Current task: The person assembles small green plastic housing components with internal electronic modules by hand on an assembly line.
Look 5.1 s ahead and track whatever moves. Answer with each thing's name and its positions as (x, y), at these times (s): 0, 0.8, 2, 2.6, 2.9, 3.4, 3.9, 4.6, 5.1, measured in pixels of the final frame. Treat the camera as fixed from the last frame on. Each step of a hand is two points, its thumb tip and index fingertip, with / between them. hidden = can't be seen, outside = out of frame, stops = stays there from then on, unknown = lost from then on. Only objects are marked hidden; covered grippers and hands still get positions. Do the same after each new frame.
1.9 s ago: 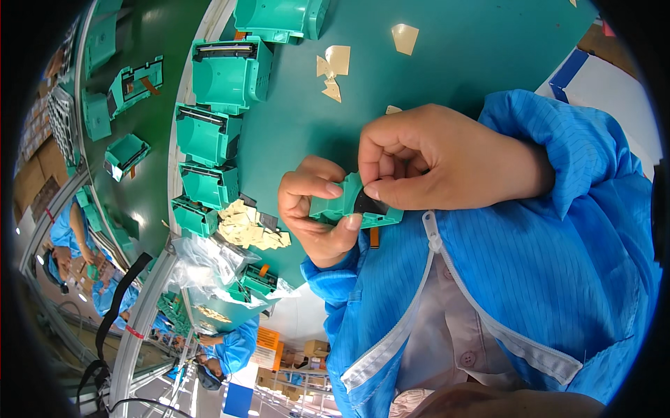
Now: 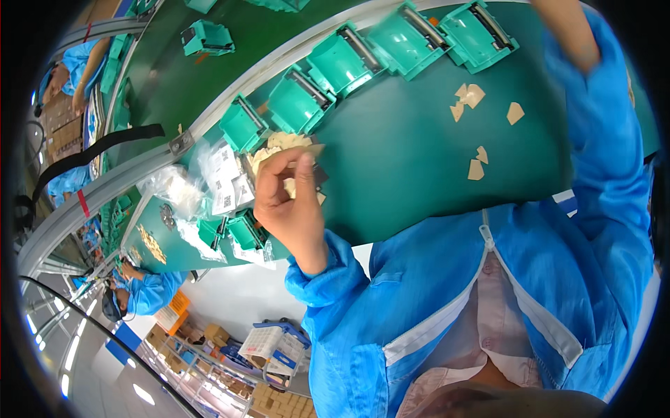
black adhesive patch: (310, 153) (468, 139) (461, 151) (465, 143) (461, 141) (467, 147) (451, 152) (460, 144) outside
left hand: (311, 153)/(301, 146) (457, 159)/(456, 138) (455, 161)/(450, 105) (453, 158)/(449, 141) (451, 153)/(452, 139) (458, 158)/(460, 146) (443, 157)/(455, 171) (481, 162)/(503, 177) (457, 132)/(483, 131)
right hand: outside (484, 154)/(490, 138) (481, 152)/(478, 129) (482, 134)/(479, 120) (474, 156)/(481, 142) (477, 147)/(479, 136) (500, 159)/(493, 155) (463, 164)/(475, 150) unknown

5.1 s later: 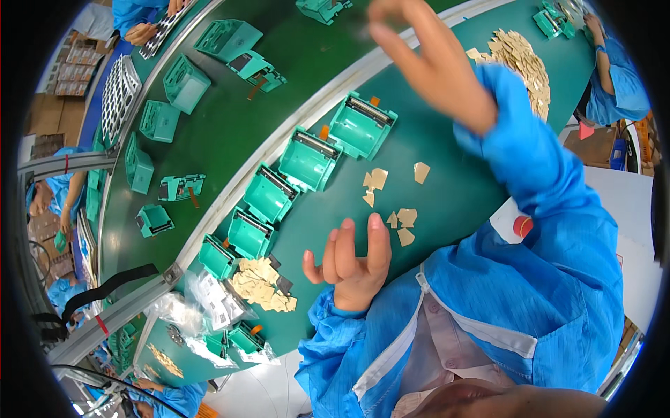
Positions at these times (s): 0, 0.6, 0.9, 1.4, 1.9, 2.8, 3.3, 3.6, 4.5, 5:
green plastic housing with ribbon cable: (322, 8) outside (379, 144) (377, 233) (337, 35) (287, 59) stops
green plastic housing with ribbon cable: (361, 126) (361, 126) (361, 126) (361, 126) (361, 126) (361, 126) (365, 125) (388, 141) (385, 222) (374, 242)
black adhesive patch: (363, 31) (361, 20) (359, 12) (364, 317) (259, 67) (313, 58) (335, 56) (367, 57) (427, 113) (372, 160)
left hand: (370, 217)/(378, 215) (365, 223)/(358, 218) (356, 227)/(311, 189) (352, 259)/(351, 201) (330, 234)/(290, 190) (340, 237)/(299, 206) (355, 224)/(325, 194) (359, 225)/(328, 195) (398, 241)/(345, 196) (353, 221)/(354, 199)
right hand: (370, 48)/(371, 10) (324, 2)/outside (432, 157)/(373, 28) (392, 283)/(380, 311) (346, 93)/(278, 81) outside (373, 149)/(348, 61) (398, 134)/(379, 68) (429, 215)/(430, 121) (399, 258)/(383, 169)

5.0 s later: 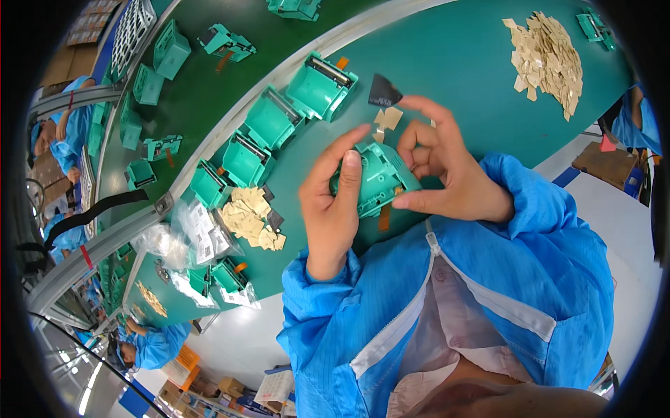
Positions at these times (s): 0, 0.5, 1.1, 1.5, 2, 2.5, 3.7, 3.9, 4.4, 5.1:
green plastic housing with ribbon cable: (375, 180) (369, 200) (375, 204) (376, 205) (377, 208) (375, 210) (369, 218) (369, 218) stops
black adhesive patch: (383, 92) (415, 189) (400, 188) (399, 191) (399, 193) (402, 193) (381, 219) (380, 219) (380, 219) (376, 215)
left hand: (354, 154)/(359, 133) (376, 180)/(374, 162) (384, 200)/(389, 175) (389, 202)/(392, 175) (390, 199)/(393, 178) (383, 205)/(386, 183) (360, 227)/(355, 199) stops
right hand: (400, 204)/(395, 104) (415, 176)/(421, 176) (405, 186)/(421, 179) (405, 191)/(418, 182) (406, 190)/(419, 181) (401, 187)/(408, 189) (384, 204)/(394, 209) (384, 205)/(394, 209) (383, 207)/(392, 209) (384, 204)/(387, 206)

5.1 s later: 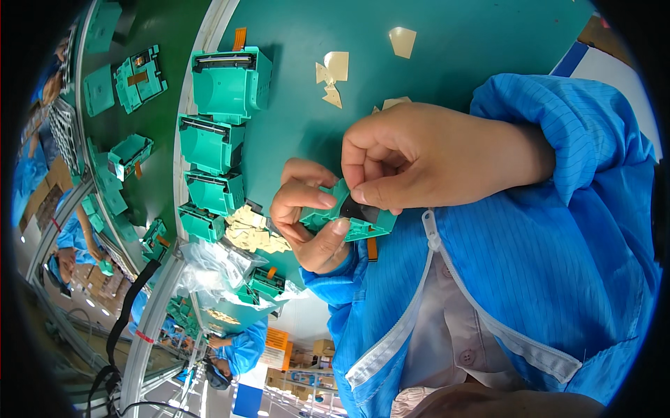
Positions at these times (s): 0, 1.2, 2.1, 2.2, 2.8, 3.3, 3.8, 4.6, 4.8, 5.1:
green plastic housing with ribbon cable: (348, 212) (304, 233) hidden hidden hidden hidden hidden (110, 102) stops
black adhesive patch: (359, 210) (322, 187) hidden hidden hidden hidden hidden hidden hidden hidden
black adhesive patch: hidden hidden hidden hidden (296, 207) (268, 216) (284, 198) (302, 154) (307, 153) (319, 152)
left hand: (348, 229)/(325, 200) (311, 220)/(265, 164) (273, 225)/(252, 228) (272, 213)/(251, 218) (310, 206)/(294, 209) (271, 212)/(268, 211) (276, 216)/(264, 203) (311, 167)/(303, 150) (320, 162)/(309, 153) (328, 159)/(315, 152)
right hand: (361, 198)/(369, 193) (332, 185)/(340, 191) outside (295, 49)/(291, 48) (285, 201)/(283, 193) (300, 171)/(286, 170) (302, 203)/(272, 188) (329, 154)/(323, 148) (334, 154)/(319, 148) (341, 146)/(326, 143)

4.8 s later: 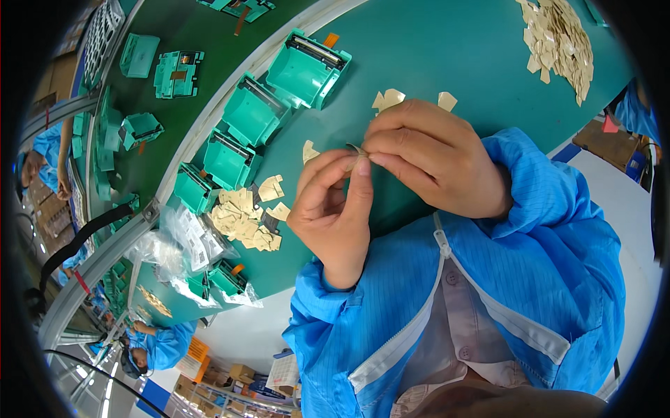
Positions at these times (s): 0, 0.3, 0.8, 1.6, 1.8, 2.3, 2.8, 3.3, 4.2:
black adhesive patch: (358, 152) (364, 156) (367, 173) (381, 159) (372, 157) (379, 154) (373, 149) (372, 150) (368, 143)
left hand: (360, 165)/(356, 153) (366, 166)/(360, 155) (360, 178)/(357, 165) (369, 169)/(362, 154) (368, 167)/(361, 151) (372, 162)/(370, 148) (373, 162)/(369, 146) (370, 162)/(369, 144) (366, 156)/(362, 138)
right hand: (382, 159)/(378, 149) (384, 158)/(380, 149) (411, 137)/(419, 125) (391, 135)/(397, 120) (386, 161)/(387, 145) (386, 153)/(382, 141) (382, 155)/(386, 142) (383, 157)/(378, 142) (382, 144)/(382, 129)

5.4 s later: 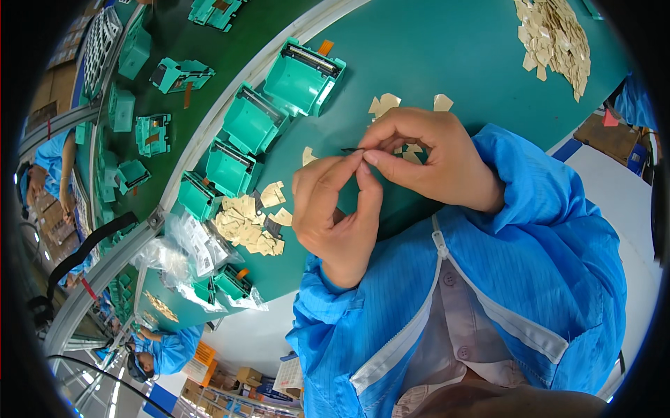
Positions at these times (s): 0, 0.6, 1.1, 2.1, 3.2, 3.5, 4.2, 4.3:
green plastic housing with ribbon cable: (304, 78) (304, 78) (304, 78) (304, 78) (304, 78) (304, 78) (288, 77) (287, 75)
black adhesive patch: (354, 149) (350, 148) (340, 180) (389, 46) (356, 140) (336, 146) (247, 112) (249, 103)
left hand: (362, 165)/(357, 152) (353, 166)/(349, 150) (342, 184)/(336, 208) (337, 150)/(300, 127) (349, 157)/(311, 134) (337, 158)/(294, 141) (307, 177)/(249, 161) (304, 183)/(247, 169)
right hand: (372, 159)/(369, 148) (370, 151)/(363, 146) (397, 145)/(393, 142) (406, 48)/(393, 42) (359, 148)/(352, 132) (350, 148)/(344, 134) (329, 97)/(253, 100) (328, 96)/(258, 101)

